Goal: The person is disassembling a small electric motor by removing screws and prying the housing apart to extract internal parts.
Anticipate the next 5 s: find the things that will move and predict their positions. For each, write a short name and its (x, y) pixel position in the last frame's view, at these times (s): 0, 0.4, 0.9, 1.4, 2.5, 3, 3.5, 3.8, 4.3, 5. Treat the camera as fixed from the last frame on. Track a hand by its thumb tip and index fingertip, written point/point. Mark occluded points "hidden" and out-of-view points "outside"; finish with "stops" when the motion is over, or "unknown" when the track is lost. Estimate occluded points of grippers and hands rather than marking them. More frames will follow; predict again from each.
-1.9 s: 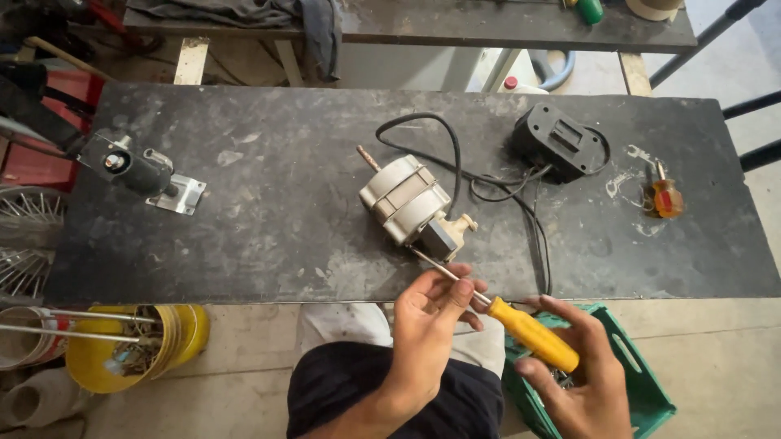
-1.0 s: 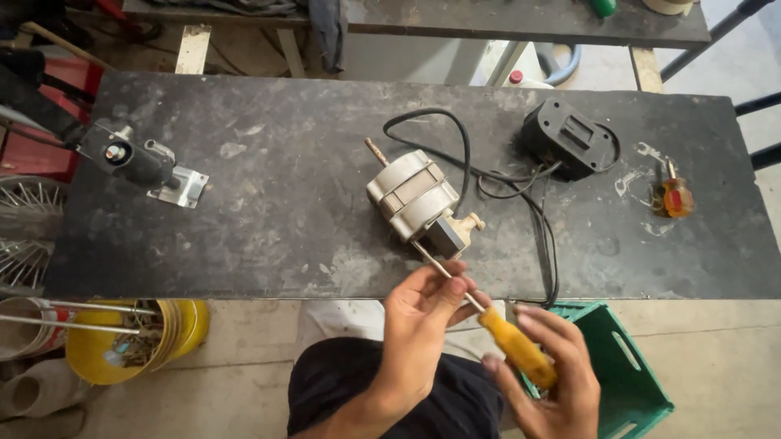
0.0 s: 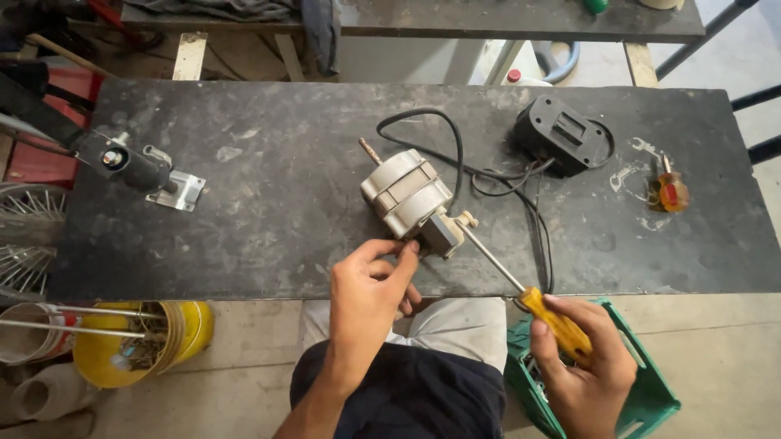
yellow-handled long screwdriver: (532, 300) (522, 296) (513, 296) (513, 298) (520, 296) (528, 285) (526, 286) (486, 303) (428, 342) (370, 347)
small silver electric motor: (410, 198) (410, 198) (410, 198) (416, 197) (416, 194) (418, 191) (419, 193) (397, 198) stops
black motor cable: (455, 129) (455, 129) (455, 129) (455, 129) (455, 129) (455, 129) (455, 129) (447, 172) stops
left hand: (418, 246)/(419, 255) (431, 260)/(428, 282) (347, 236)/(336, 249) (402, 210)/(390, 191) (423, 214)/(408, 203) (422, 212)/(410, 200) (423, 234)/(416, 189) (348, 220)/(354, 196) (416, 311)/(424, 311) (399, 297)/(375, 323)
right hand: (542, 319)/(553, 301) (534, 316)/(543, 299) (529, 315)/(534, 298) (537, 310)/(525, 297) (537, 313)/(532, 295) (556, 301)/(540, 284) (541, 303)/(539, 282) (480, 327)/(491, 308) (441, 365)/(440, 343) (354, 385)/(335, 348)

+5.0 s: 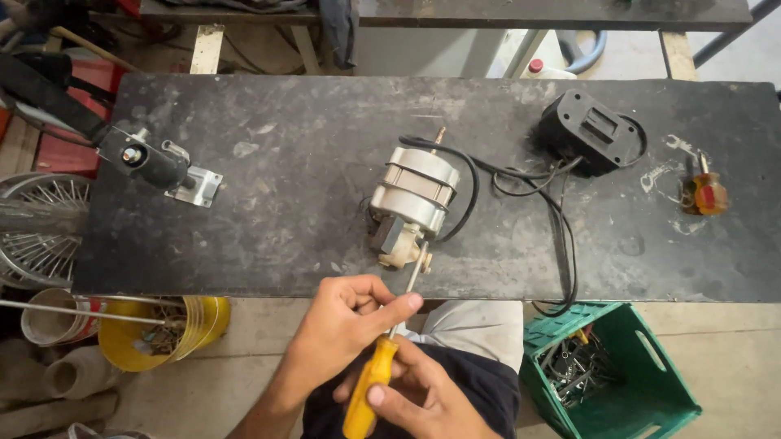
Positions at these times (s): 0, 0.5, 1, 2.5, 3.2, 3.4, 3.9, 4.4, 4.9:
yellow-handled long screwdriver: (386, 348) (370, 339) (372, 342) (381, 341) (380, 341) (382, 343) (366, 342) (428, 358) (575, 279)
left hand: (416, 298)/(391, 323) (403, 291)/(376, 316) (402, 285)/(371, 313) (396, 273)/(408, 310) (399, 266)/(419, 310) (408, 273)/(416, 322) (397, 265)/(424, 311) (416, 274)/(431, 297) (447, 291)/(407, 306)
right hand: (371, 387)/(350, 348) (358, 382)/(332, 349) (368, 390)/(334, 341) (383, 407)/(353, 360) (381, 424)/(346, 351) (365, 401)/(349, 372) (378, 413)/(339, 356) (412, 402)/(395, 383) (559, 290)/(584, 268)

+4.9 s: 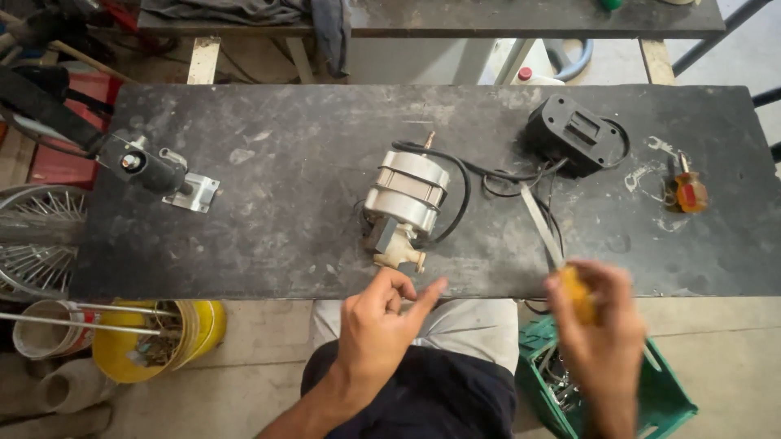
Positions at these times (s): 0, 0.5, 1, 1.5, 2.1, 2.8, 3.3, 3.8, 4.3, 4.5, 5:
yellow-handled long screwdriver: (566, 276) (605, 235) (599, 229) (600, 230) (602, 230) (594, 225) (524, 283) (496, 290) (458, 312) (449, 310) (460, 307)
small silver electric motor: (406, 200) (394, 198) (394, 194) (396, 197) (395, 198) (411, 153) (430, 176) (384, 180) (394, 172) (389, 178) (389, 179)
black motor cable: (464, 169) (450, 174) (447, 174) (451, 181) (449, 182) (476, 96) (492, 122) (373, 111) (400, 118) (391, 130) (381, 138)
left hand: (442, 289)/(404, 305) (377, 260)/(356, 242) (381, 232)/(371, 219) (312, 270)/(304, 278) (389, 276)/(329, 210) (401, 160)/(343, 191) (398, 190)/(382, 230) (327, 229)/(326, 234) (383, 157)/(367, 140) (379, 165)/(362, 154) (378, 168)/(352, 162)
right hand: (551, 286)/(574, 265) (588, 236)/(606, 214) (583, 229)/(594, 211) (585, 231)/(596, 213) (594, 233)/(616, 217) (589, 242)/(615, 224) (539, 297)/(536, 276) (500, 311)/(503, 283) (457, 332)/(462, 296) (450, 330)/(451, 295) (462, 325)/(463, 292)

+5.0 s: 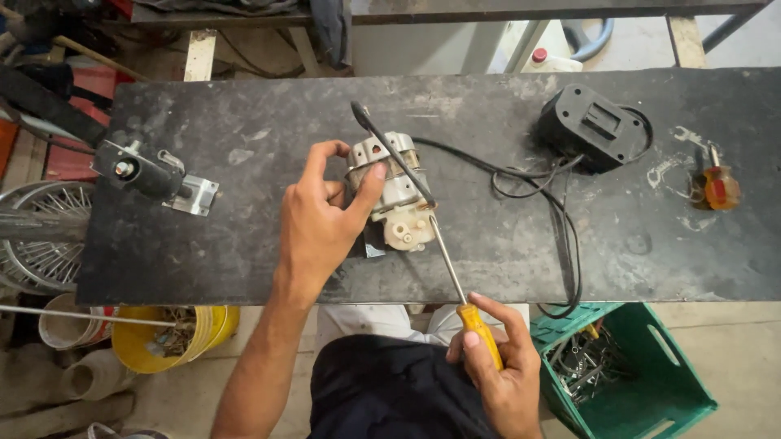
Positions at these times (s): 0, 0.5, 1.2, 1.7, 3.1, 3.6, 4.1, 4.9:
yellow-handled long screwdriver: (469, 315) (470, 311) (476, 303) (482, 297) (496, 299) (508, 293) (516, 286) (556, 218)
left hand: (380, 173)/(353, 165) (380, 175)/(353, 165) (380, 175)/(353, 162) (435, 290)/(440, 301) (478, 258)/(507, 270) (482, 254)/(518, 267) (500, 257)/(525, 272) (466, 285)/(474, 290)
right hand: (470, 334)/(472, 299) (486, 322)/(459, 304) (482, 324)/(484, 291) (465, 317)/(488, 301) (515, 359)/(530, 299) (537, 338)/(552, 300) (534, 332)/(537, 313) (563, 257)/(583, 228)

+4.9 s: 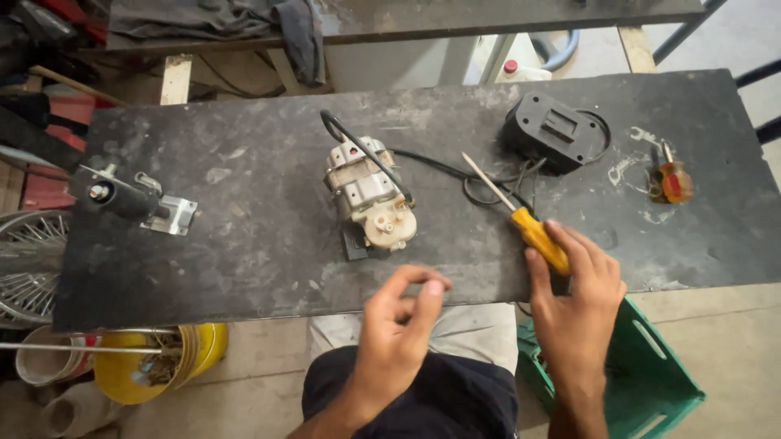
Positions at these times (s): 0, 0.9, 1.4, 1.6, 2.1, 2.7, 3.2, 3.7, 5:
black motor cable: (359, 141) (411, 152) (451, 138) stops
left hand: (437, 287)/(446, 291) (371, 241)/(365, 222) (436, 261)/(423, 250) (444, 247)/(426, 237) (434, 245)/(427, 238) (436, 247)/(421, 244) (442, 249)/(418, 235) (425, 246)/(422, 242) (437, 245)/(419, 236)
right hand: (531, 255)/(547, 226) (410, 231)/(419, 224) (442, 219)/(452, 217) (444, 220)/(448, 222) (450, 217)/(455, 221) (446, 221)/(449, 225) stops

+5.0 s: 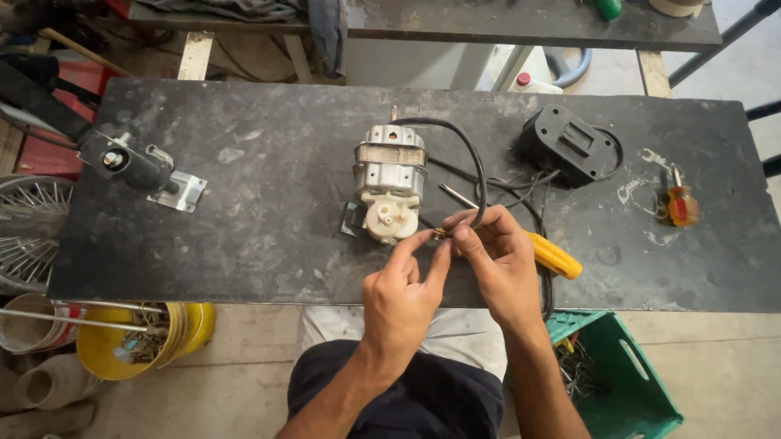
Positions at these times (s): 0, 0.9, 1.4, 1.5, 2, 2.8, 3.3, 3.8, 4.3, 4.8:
left hand: (449, 248)/(431, 237) (441, 247)/(431, 241) (440, 246)/(434, 247) (446, 247)/(434, 248) (438, 245)/(433, 247) (456, 255)/(433, 248) (439, 246)/(442, 249) (427, 266)/(436, 286) outside outside

